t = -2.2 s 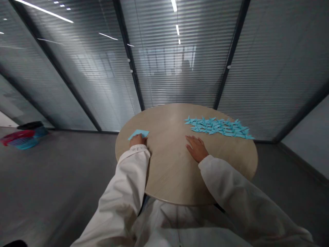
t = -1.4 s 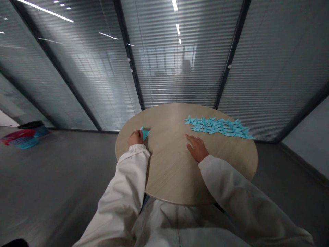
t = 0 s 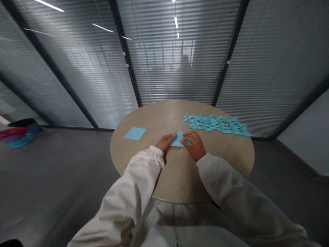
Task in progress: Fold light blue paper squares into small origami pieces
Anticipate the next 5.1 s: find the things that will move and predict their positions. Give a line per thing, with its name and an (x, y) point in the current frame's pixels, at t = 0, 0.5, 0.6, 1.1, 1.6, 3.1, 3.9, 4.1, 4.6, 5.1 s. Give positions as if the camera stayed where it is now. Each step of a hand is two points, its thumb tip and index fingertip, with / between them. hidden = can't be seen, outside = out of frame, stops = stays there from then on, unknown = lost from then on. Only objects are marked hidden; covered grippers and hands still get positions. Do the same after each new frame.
left hand: (176, 134)/(179, 138) (184, 146)/(181, 143) (184, 145)/(181, 143) (183, 145)/(180, 142) (184, 143)/(179, 143) (184, 144)/(181, 145) (174, 133)/(171, 134) (173, 132)/(170, 134) (165, 129)/(166, 137) (179, 136)/(177, 141)
right hand: (181, 141)/(182, 142) (183, 139)/(186, 137) (183, 139)/(187, 133) (183, 138)/(185, 133) (183, 137)/(184, 135) (183, 138)/(183, 137) (181, 140)/(182, 139) (181, 140)/(182, 140) (179, 145)/(180, 144) (182, 140)/(183, 140)

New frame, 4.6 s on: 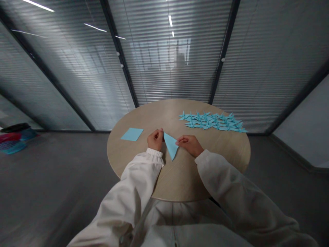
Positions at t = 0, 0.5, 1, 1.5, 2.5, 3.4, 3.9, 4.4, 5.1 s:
light blue paper square: (171, 145) (174, 140) (175, 138) (176, 137) (178, 132) (175, 138) (174, 141) (172, 143) (171, 145)
left hand: (162, 129)/(163, 137) (175, 136)/(174, 141) (176, 137)/(176, 144) (178, 140)/(178, 145) (180, 142)/(180, 148) (175, 137)/(170, 144) (173, 137)/(170, 142) (172, 135)/(170, 139) (168, 132)/(169, 134)
right hand: (176, 144)/(177, 143) (179, 139)/(181, 139) (180, 138)/(181, 137) (181, 137)/(182, 135) (184, 133)/(185, 132) (180, 137)/(181, 136) (179, 139)/(180, 138) (177, 142)/(179, 141) (177, 144)/(177, 143)

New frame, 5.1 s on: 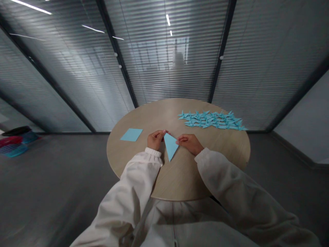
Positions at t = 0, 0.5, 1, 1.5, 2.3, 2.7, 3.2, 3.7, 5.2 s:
light blue paper square: (171, 145) (174, 139) (172, 138) (173, 135) (175, 139) (177, 142) (180, 147) (180, 147) (180, 139)
left hand: (167, 131)/(168, 133) (172, 135)/(171, 137) (171, 135)/(170, 136) (173, 138)/(172, 138) (177, 140)/(176, 142) (178, 141)/(178, 145) (180, 145)/(178, 149) (180, 144)/(179, 150) (179, 141)/(174, 141)
right hand: (176, 143)/(177, 142) (180, 137)/(179, 133) (177, 143)/(174, 140) (177, 139)/(178, 139) (178, 139)/(180, 142) (178, 139)/(179, 134) (178, 140)/(177, 139) (178, 140)/(178, 140) (183, 131)/(183, 132)

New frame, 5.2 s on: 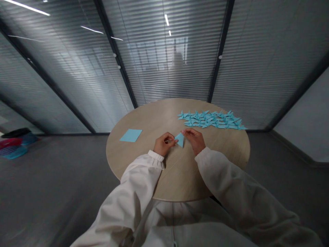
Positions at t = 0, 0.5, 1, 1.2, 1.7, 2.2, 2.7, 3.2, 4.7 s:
light blue paper square: (180, 139) (179, 138) (173, 136) (173, 136) (174, 137) (175, 137) (177, 138) (178, 137) (175, 142)
left hand: (179, 142)/(174, 141) (176, 140)/(168, 134) (170, 135)/(164, 127) (170, 135)/(164, 127) (171, 136)/(166, 127) (174, 138)/(170, 130) (176, 140)/(174, 141) (176, 142)/(175, 144) (173, 138)/(173, 140)

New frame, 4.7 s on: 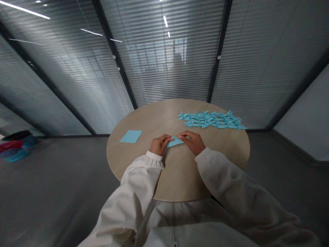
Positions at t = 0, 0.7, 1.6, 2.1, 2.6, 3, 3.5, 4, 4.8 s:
light blue paper square: (175, 142) (178, 149) (175, 145) (176, 144) (175, 143) (176, 140) (179, 136) (174, 134) (172, 138)
left hand: (173, 139)/(173, 140) (177, 145)/(177, 147) (175, 141)/(175, 142) (175, 138)/(174, 141) (174, 137)/(174, 140) (174, 137)/(173, 141) (173, 137)/(172, 141) (169, 134)/(168, 141) (171, 136)/(171, 134)
right hand: (180, 137)/(178, 137) (179, 143)/(178, 143) (178, 143)/(178, 144) (177, 144)/(178, 144) (177, 144)/(179, 142) (177, 142)/(179, 140) (180, 138)/(181, 137) (181, 137)/(181, 139) (180, 137)/(184, 141)

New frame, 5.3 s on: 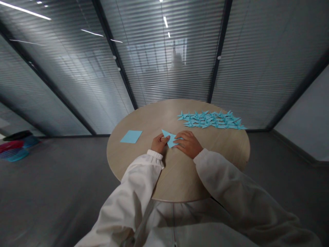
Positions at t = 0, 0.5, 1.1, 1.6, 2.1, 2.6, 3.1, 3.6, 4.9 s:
light blue paper square: (171, 139) (171, 136) (171, 134) (172, 137) (175, 138) (176, 141) (178, 140) (177, 145) (175, 147)
left hand: (171, 137)/(170, 137) (172, 137)/(173, 132) (172, 135)/(173, 133) (173, 137)/(176, 134) (175, 142)/(174, 140) (176, 143)/(174, 141) (172, 139)/(173, 134) (172, 144)/(176, 140) (176, 142)/(174, 138)
right hand: (175, 147)/(174, 144) (177, 141)/(177, 142) (178, 140)/(174, 140) (178, 140)/(179, 141) (182, 135)/(185, 134) (180, 139)/(182, 137) (185, 136)/(183, 132) (182, 134)/(180, 139) (176, 144)/(175, 144)

